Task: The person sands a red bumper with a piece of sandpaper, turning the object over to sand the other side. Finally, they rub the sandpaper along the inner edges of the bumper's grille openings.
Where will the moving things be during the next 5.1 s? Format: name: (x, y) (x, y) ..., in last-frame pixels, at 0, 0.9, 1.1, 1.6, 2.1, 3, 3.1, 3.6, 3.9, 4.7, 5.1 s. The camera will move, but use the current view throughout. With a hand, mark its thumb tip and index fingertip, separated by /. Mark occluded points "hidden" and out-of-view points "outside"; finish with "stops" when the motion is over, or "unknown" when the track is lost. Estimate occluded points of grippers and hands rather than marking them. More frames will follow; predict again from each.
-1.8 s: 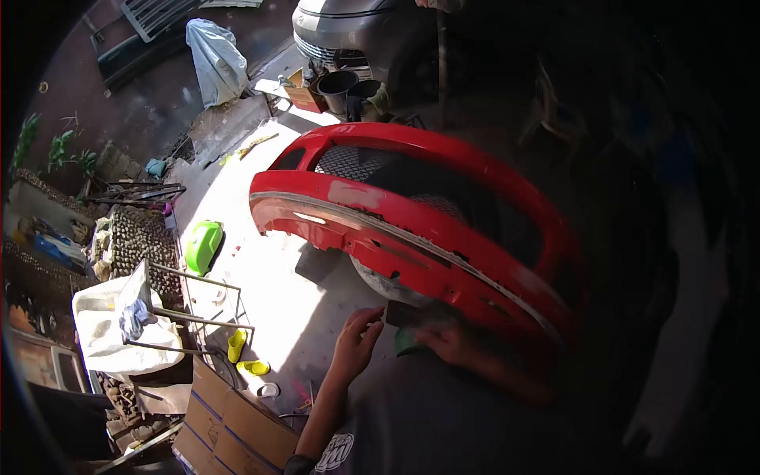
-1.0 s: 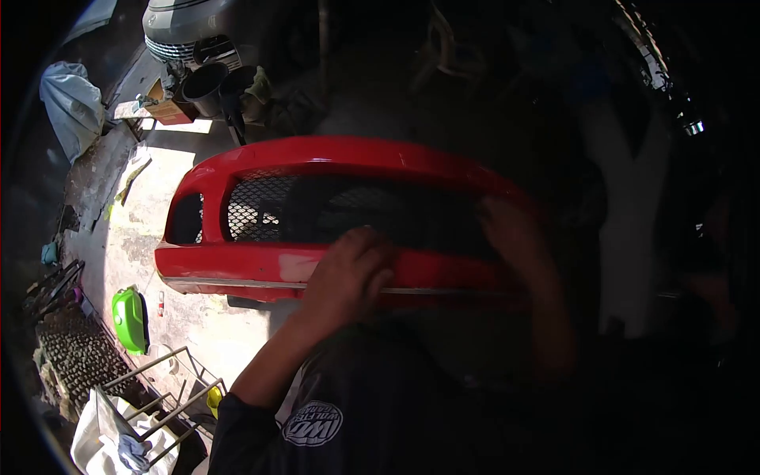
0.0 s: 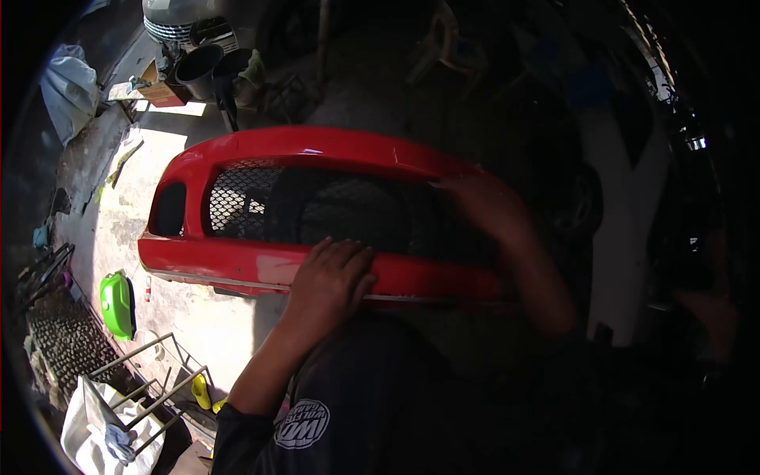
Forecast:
right hand: (451, 194)/(439, 187) (453, 201)/(433, 190) (458, 201)/(437, 190) (458, 199)/(444, 187) (459, 201)/(452, 194) (457, 193)/(441, 185) (457, 192)/(441, 185) (456, 194)/(441, 187) (456, 196)/(441, 188) (453, 194)/(437, 184) (449, 195)/(432, 178)

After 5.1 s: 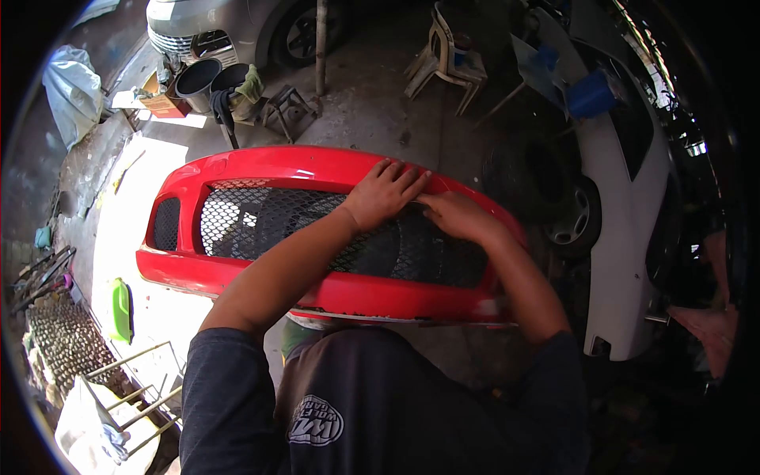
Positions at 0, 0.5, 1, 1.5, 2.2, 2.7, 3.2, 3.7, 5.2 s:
red car bumper: (335, 232) (332, 231) (333, 231) (350, 234) (384, 241) (387, 241) (385, 243) (369, 246) (361, 242)
piece of sandpaper: (424, 205) (429, 206) (433, 209) (458, 218) (494, 271) (496, 275) (485, 268) (419, 225) (390, 224)
left hand: (406, 199)/(428, 172) (404, 200)/(426, 171) (406, 202)/(426, 171) (401, 210)/(421, 178) (399, 218)/(401, 213) (402, 217)/(404, 213) (395, 217)/(397, 211) (383, 265)/(371, 264) (395, 276)/(382, 269)
right hand: (428, 216)/(411, 199) (427, 216)/(414, 200) (428, 215)/(415, 200) (459, 229)/(452, 216) (498, 285)/(499, 269) (497, 292)/(499, 278) (489, 282)/(489, 265) (434, 240)/(429, 230) (399, 235)/(401, 228)

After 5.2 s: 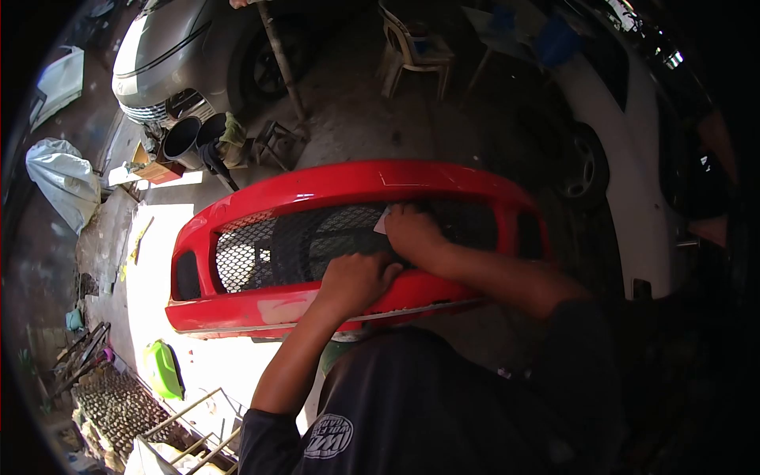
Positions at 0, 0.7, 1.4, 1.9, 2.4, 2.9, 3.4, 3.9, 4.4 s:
red car bumper: (359, 245) (361, 246) (349, 249) (353, 249) (374, 245) (391, 246) (381, 248) (375, 248) (372, 248)
piece of sandpaper: (387, 221) (382, 222) (403, 222) (387, 221) (501, 217) (522, 242) (414, 225) (408, 222) (405, 227)
left hand: (398, 268)/(386, 265) (396, 268)/(384, 267) (395, 268)/(382, 269) (396, 270)/(382, 269) (397, 239)/(396, 216) (398, 236)/(396, 204) (389, 237)/(392, 203) (385, 234)/(391, 202) (383, 233)/(389, 204)
right hand: (398, 230)/(399, 222) (394, 229)/(394, 219) (416, 230)/(412, 214) (400, 229)/(400, 218) (498, 228)/(500, 203) (514, 254)/(520, 229) (423, 231)/(419, 220) stops

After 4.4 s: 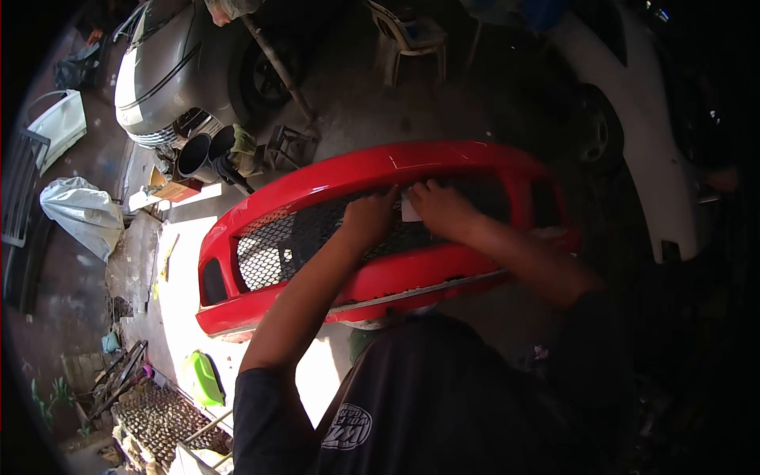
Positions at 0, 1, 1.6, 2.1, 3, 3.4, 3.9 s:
red car bumper: (382, 232) (386, 232) (400, 227) stops
piece of sandpaper: (412, 207) (417, 213) (436, 208) stops
left hand: (391, 216)/(395, 186) (395, 224)/(389, 222) (411, 223)/(406, 209) (404, 217)/(396, 208) stops
right hand: (425, 209)/(420, 197) (427, 231)/(418, 197) (448, 198)/(456, 183) (450, 201)/(455, 195) stops

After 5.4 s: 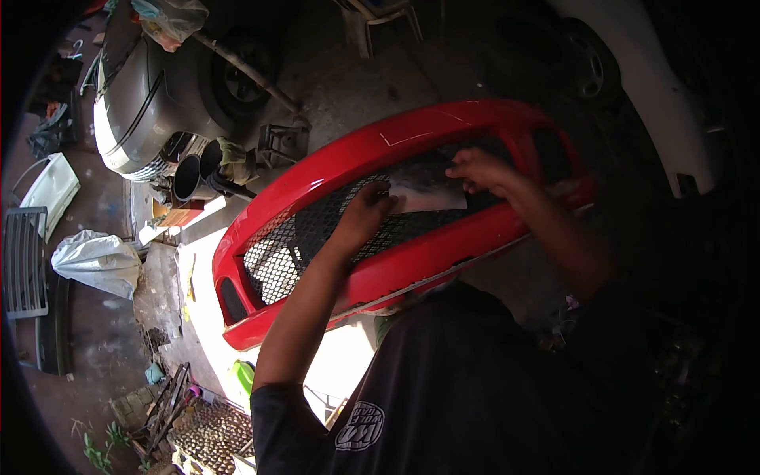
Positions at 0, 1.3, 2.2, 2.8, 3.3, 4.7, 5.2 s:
red car bumper: (394, 215) (396, 215) (386, 217) (389, 217) (390, 215) (229, 333) (256, 287)
piece of sandpaper: (427, 189) (432, 187) (426, 193) (425, 192) (421, 187) (258, 312) (216, 260)
left hand: (396, 198)/(386, 188) (398, 198)/(392, 187) (394, 197)/(390, 191) (392, 196)/(386, 185) (385, 191)/(382, 186) (223, 338)/(222, 327) (244, 283)/(233, 267)
right hand: (446, 172)/(450, 167) (448, 164)/(452, 159) (450, 176)/(450, 173) (447, 174)/(447, 170) (443, 169)/(440, 167) (248, 322)/(256, 291) (219, 260)/(221, 252)

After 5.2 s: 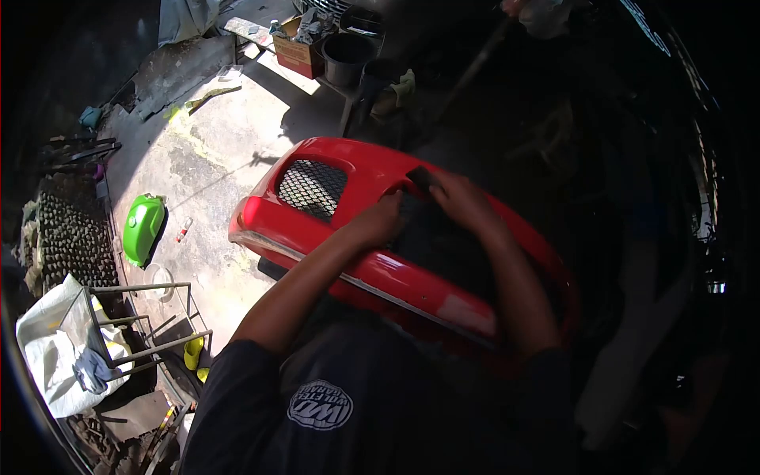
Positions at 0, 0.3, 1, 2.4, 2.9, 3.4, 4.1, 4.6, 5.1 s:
red car bumper: (406, 235) (401, 227) (399, 224) (399, 226) (400, 226) (401, 227) (433, 240) (487, 268) (489, 273)
piece of sandpaper: (423, 180) (413, 177) (408, 175) (413, 184) (415, 182) (414, 185) (525, 258) (538, 301) (540, 309)
left hand: (406, 221)/(401, 193) (413, 216)/(400, 183) (415, 217)/(403, 181) (414, 219)/(399, 187) (414, 218)/(397, 187) (416, 218)/(400, 189) (399, 185)/(405, 176) (404, 191)/(408, 186) (405, 195)/(409, 192)
right hand: (434, 190)/(435, 184) (427, 184)/(428, 180) (420, 181)/(421, 175) (426, 188)/(426, 183) (432, 188)/(430, 184) (428, 188)/(427, 184) (523, 261)/(522, 251) (539, 310)/(538, 299) (544, 321)/(542, 310)

